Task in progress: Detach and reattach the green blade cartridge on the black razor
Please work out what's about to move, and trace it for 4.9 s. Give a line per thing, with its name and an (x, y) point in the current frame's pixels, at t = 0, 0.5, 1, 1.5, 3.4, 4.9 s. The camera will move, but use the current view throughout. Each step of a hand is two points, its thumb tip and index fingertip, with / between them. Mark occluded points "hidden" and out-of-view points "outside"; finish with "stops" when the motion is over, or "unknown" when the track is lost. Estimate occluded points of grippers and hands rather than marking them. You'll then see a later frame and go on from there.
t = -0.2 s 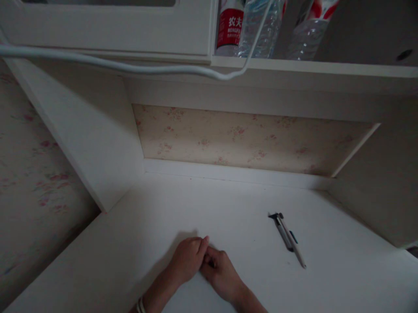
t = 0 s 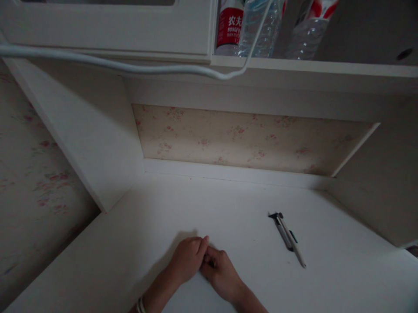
black and silver razor handle: (282, 231) (282, 231) (282, 231) (282, 231) (282, 226) (156, 208)
green blade cartridge: (272, 215) (272, 215) (272, 215) (272, 215) (274, 217) (161, 197)
left hand: (208, 236)/(207, 255) (208, 236)/(207, 255) (208, 237)/(206, 255) (208, 236)/(206, 255) (212, 246)/(207, 257) (157, 213)/(156, 217)
right hand: (205, 267)/(198, 266) (204, 266)/(198, 265) (204, 266)/(198, 267) (204, 266)/(198, 266) (280, 226)/(279, 226) (300, 249)/(303, 256)

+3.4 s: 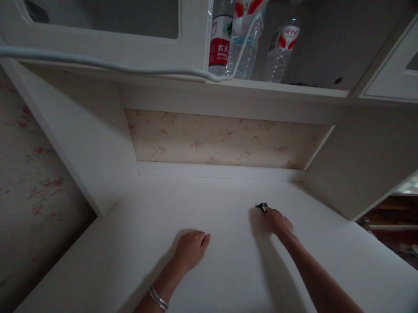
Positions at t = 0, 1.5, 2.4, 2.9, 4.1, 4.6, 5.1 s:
black and silver razor handle: (266, 211) (157, 207) (152, 206) stops
green blade cartridge: (260, 205) (161, 196) (158, 195) stops
white toothbrush with dark bristles: hidden (274, 224) (183, 210) (167, 205) (162, 206) stops
left hand: (210, 235)/(205, 245) (157, 212)/(155, 216) (153, 210)/(150, 211) (152, 210)/(150, 210) (154, 208)/(151, 209) stops
right hand: (265, 213)/(265, 214) (280, 230)/(283, 235) (181, 215)/(183, 217) (160, 217)/(163, 217) (168, 214)/(166, 203) (268, 213)/(260, 204) (278, 222)/(269, 209)

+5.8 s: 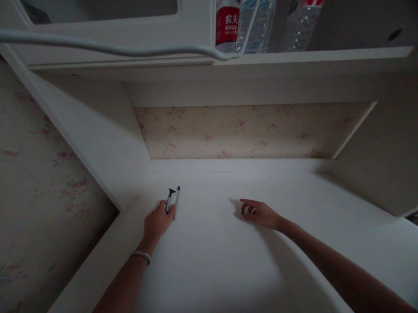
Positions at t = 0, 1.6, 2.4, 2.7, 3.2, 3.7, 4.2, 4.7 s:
small dark green blade cover: (243, 210) (185, 201) stops
left hand: (173, 206)/(167, 205) (175, 212)/(171, 223) (240, 230)/(234, 242) stops

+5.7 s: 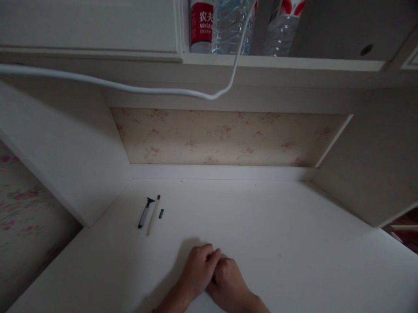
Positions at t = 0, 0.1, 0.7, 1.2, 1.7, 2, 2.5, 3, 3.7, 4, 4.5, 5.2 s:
black and silver razor handle: (144, 214) (144, 214) (144, 214) (144, 214) (144, 214) (144, 214) (144, 214) (144, 214) (147, 212) (151, 211) (230, 247) (226, 247)
green blade cartridge: (151, 199) (151, 199) (151, 199) (151, 199) (151, 199) (151, 199) (151, 199) (151, 199) (150, 200) (150, 193) (227, 219) (230, 223)
left hand: (219, 250)/(211, 265) (219, 250)/(211, 265) (219, 250)/(212, 265) (219, 249)/(211, 265) (219, 250)/(212, 265) (219, 250)/(211, 265) (220, 250)/(211, 265) (164, 214)/(161, 215) (146, 214)/(144, 215) (151, 208)/(152, 211) (220, 241)/(226, 250) (209, 236)/(213, 240)
right hand: (209, 277)/(203, 275) (209, 277)/(203, 275) (209, 277)/(203, 275) (209, 277)/(203, 274) (209, 277)/(203, 275) (209, 277)/(203, 275) (208, 277)/(204, 276) (199, 270)/(209, 287) (199, 270)/(208, 287) (199, 267)/(211, 287) unknown

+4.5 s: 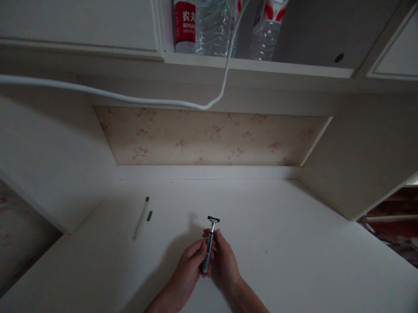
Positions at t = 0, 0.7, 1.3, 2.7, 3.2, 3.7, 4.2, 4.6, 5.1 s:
black and silver razor handle: (209, 248) (209, 249) (198, 271) (195, 271) (193, 271) (189, 274) (189, 274) (190, 277) (198, 276)
green blade cartridge: (214, 219) (216, 223) (199, 240) (195, 238) (192, 239) (190, 242) (190, 240) (192, 242) (197, 245)
left hand: (207, 242)/(213, 250) (197, 237)/(202, 240) (193, 242)/(200, 233) (189, 238)/(200, 234) (186, 241)/(201, 241) (184, 239)/(200, 241) (183, 235)/(201, 242) (186, 237)/(202, 246) (194, 244)/(207, 248)

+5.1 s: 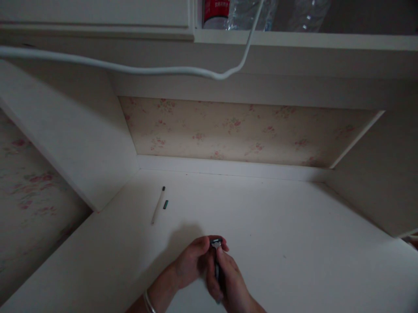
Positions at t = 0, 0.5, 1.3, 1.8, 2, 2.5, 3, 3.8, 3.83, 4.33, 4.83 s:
black and silver razor handle: (219, 272) (221, 275) (220, 262) (227, 233) (223, 225) (217, 213) (217, 224) stops
green blade cartridge: (216, 241) (217, 242) (203, 222) (204, 230) (207, 234) (208, 237) (207, 235) (211, 239) (211, 239) (219, 245) (219, 246)
left hand: (210, 239)/(223, 244) (211, 237)/(224, 245) (199, 221)/(209, 223) (208, 237)/(202, 225) (211, 242)/(204, 229) (213, 244)/(203, 229) (212, 243)/(203, 227) (216, 249)/(208, 231) (217, 249)/(208, 231) (215, 249)/(217, 234) (214, 248)/(218, 242)
right hand: (217, 246)/(213, 279) (218, 248)/(216, 274) (221, 269)/(209, 248) (222, 228)/(223, 225) (220, 222)/(220, 220) (214, 213)/(218, 214) (219, 218)/(216, 223) (213, 237)/(212, 245) (213, 237)/(212, 245) (220, 239)/(222, 246) (220, 241)/(226, 249)

